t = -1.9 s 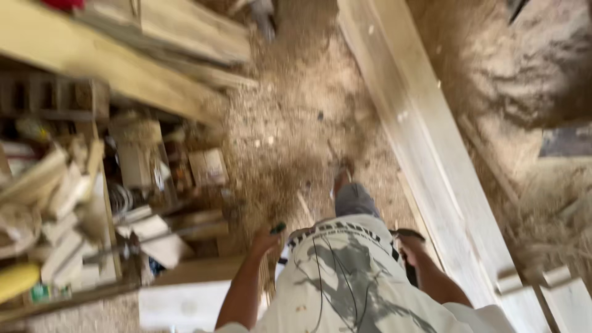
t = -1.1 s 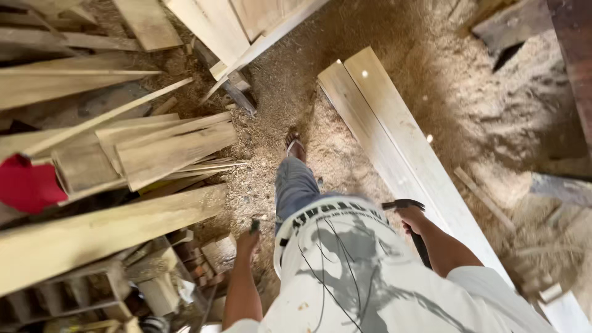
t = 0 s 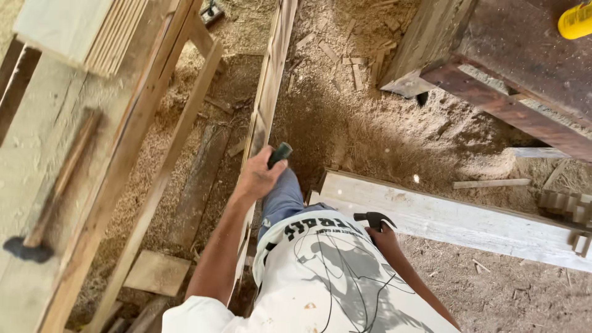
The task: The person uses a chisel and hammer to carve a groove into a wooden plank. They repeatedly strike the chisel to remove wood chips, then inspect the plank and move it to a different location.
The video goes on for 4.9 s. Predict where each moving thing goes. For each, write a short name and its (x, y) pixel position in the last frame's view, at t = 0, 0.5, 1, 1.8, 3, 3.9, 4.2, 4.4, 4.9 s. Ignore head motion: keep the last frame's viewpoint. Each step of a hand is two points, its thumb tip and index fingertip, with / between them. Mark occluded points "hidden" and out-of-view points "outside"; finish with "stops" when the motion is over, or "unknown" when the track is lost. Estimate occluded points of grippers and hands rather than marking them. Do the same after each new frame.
green-handled chisel: (278, 157) outside outside outside outside outside outside outside outside
black-handled claw hammer: (378, 231) (391, 119) (427, 16) outside outside outside outside outside outside
left hand: (284, 160)/(277, 157) outside outside outside outside outside outside outside outside
right hand: (365, 226)/(369, 226) (383, 105)/(385, 122) (411, 7)/(414, 24) outside outside outside outside outside outside

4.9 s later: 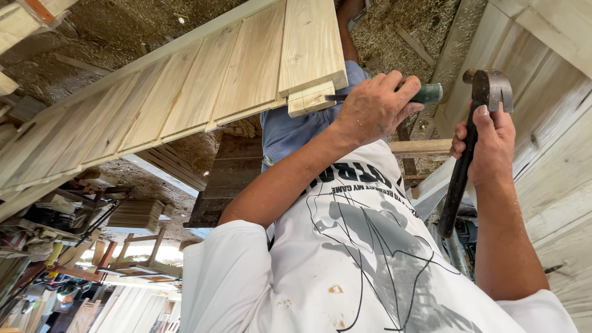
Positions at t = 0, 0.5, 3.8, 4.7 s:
green-handled chisel: (388, 95) (411, 116) (400, 54) (395, 54)
black-handled claw hammer: (468, 148) (467, 168) hidden (439, 93)
left hand: (422, 108)/(414, 90) (441, 132)/(441, 109) (416, 58)/(409, 53) (407, 60)/(402, 55)
right hand: (481, 107)/(473, 108) (489, 128)/(476, 125) unknown

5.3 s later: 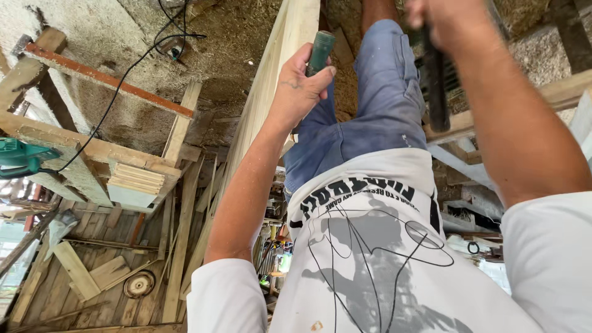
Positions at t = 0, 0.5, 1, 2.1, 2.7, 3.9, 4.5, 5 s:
green-handled chisel: (313, 74) (318, 79) (304, 77) (311, 77) (306, 78) (307, 84) (297, 85) (292, 86)
black-handled claw hammer: (432, 46) (386, 74) (491, 57) (462, 48) (430, 64) hidden (451, 45) (420, 54)
left hand: (334, 74)/(329, 69) (333, 88)/(332, 79) (325, 62)/(320, 67) (334, 64)/(331, 68) (326, 69)/(323, 73) (327, 76)/(325, 75) (317, 77)/(313, 76) (310, 71)/(307, 73)
right hand: (395, 1)/(394, 23) (373, 32)/(365, 37) outside/(459, 11) (422, 4)/(421, 18) (373, 9)/(373, 31) unknown

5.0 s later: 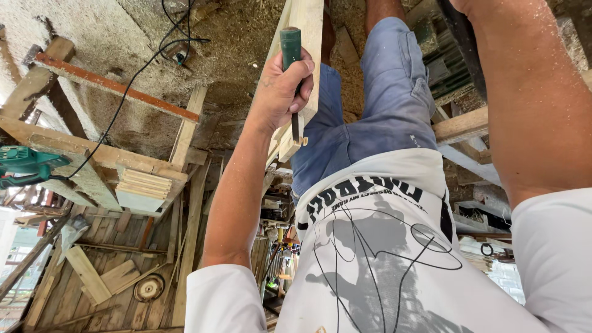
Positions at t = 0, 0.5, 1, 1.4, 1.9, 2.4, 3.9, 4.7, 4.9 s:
green-handled chisel: (293, 80) (292, 91) (338, 73) (344, 84) (340, 85) (344, 89) (272, 102) (294, 134) (292, 135)
black-handled claw hammer: (428, 39) (387, 54) (432, 63) (470, 70) (483, 60) (457, 77) (418, 146) (377, 140) (393, 126)
left hand: (311, 63)/(309, 65) (311, 76)/(306, 78) (363, 71)/(351, 68) (363, 88)/(362, 68) (358, 88)/(354, 67) (353, 94)/(352, 72) (285, 94)/(295, 87) (309, 135)/(298, 104) (305, 136)/(294, 103)

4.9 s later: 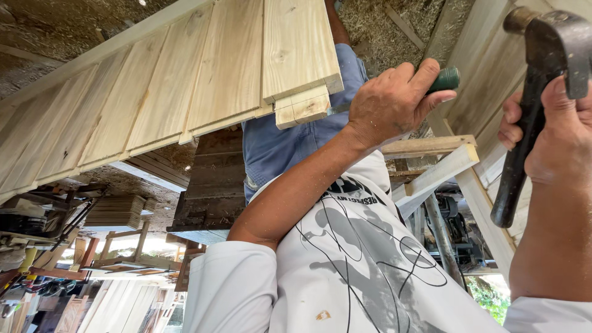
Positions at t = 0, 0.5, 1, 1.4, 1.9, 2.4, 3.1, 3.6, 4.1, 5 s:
green-handled chisel: (400, 94) (399, 92) (399, 88) (397, 82) (385, 93) (381, 94) (397, 101) (386, 89) (377, 91) (365, 98)
black-handled claw hammer: (532, 113) (563, 112) (515, 102) (519, 105) (462, 124) (501, 112) (549, 138) (580, 148) (542, 102) (446, 133)
left hand: (452, 97)/(433, 66) (452, 97)/(433, 64) (446, 91)/(427, 63) (441, 87)/(421, 56) (432, 94)/(413, 59) (427, 94)/(409, 63) (447, 108)/(431, 69) (429, 94)/(412, 62) (423, 89)/(404, 60) (408, 97)/(392, 67)
right hand: (563, 85)/(528, 110) outside/(548, 126) (554, 75)/(526, 95) (545, 62)/(516, 78) (482, 85)/(465, 92) (512, 72)/(489, 93) outside/(549, 144) outside/(573, 142) (555, 62)/(518, 87) (474, 85)/(460, 104)

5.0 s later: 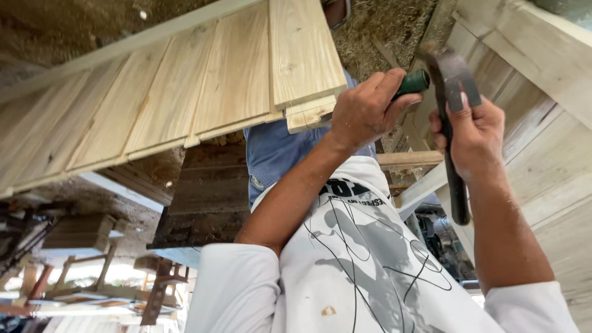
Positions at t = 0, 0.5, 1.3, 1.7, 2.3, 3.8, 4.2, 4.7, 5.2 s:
green-handled chisel: (381, 97) (378, 100) (376, 109) (280, 30) (185, 143) (228, 161) (223, 167) (244, 174) (217, 177)
black-handled claw hammer: (451, 130) (491, 124) (464, 148) (541, 153) (444, 205) (143, 202) (129, 204) (164, 179) (114, 217)
left hand: (422, 95)/(406, 71) (418, 102)/(402, 79) (416, 106)/(398, 86) (297, 44)/(299, 39) (151, 139)/(160, 131) (236, 158)/(221, 159) (232, 161)/(211, 164) (250, 164)/(232, 169) (228, 171)/(201, 174)
right hand: (476, 87)/(463, 105) (492, 91)/(474, 105) (477, 101)/(460, 118) (574, 130)/(550, 135) (442, 162)/(433, 167) (152, 203)/(121, 183) (142, 205)/(121, 192) (191, 206)/(183, 181) (139, 218)/(130, 208)

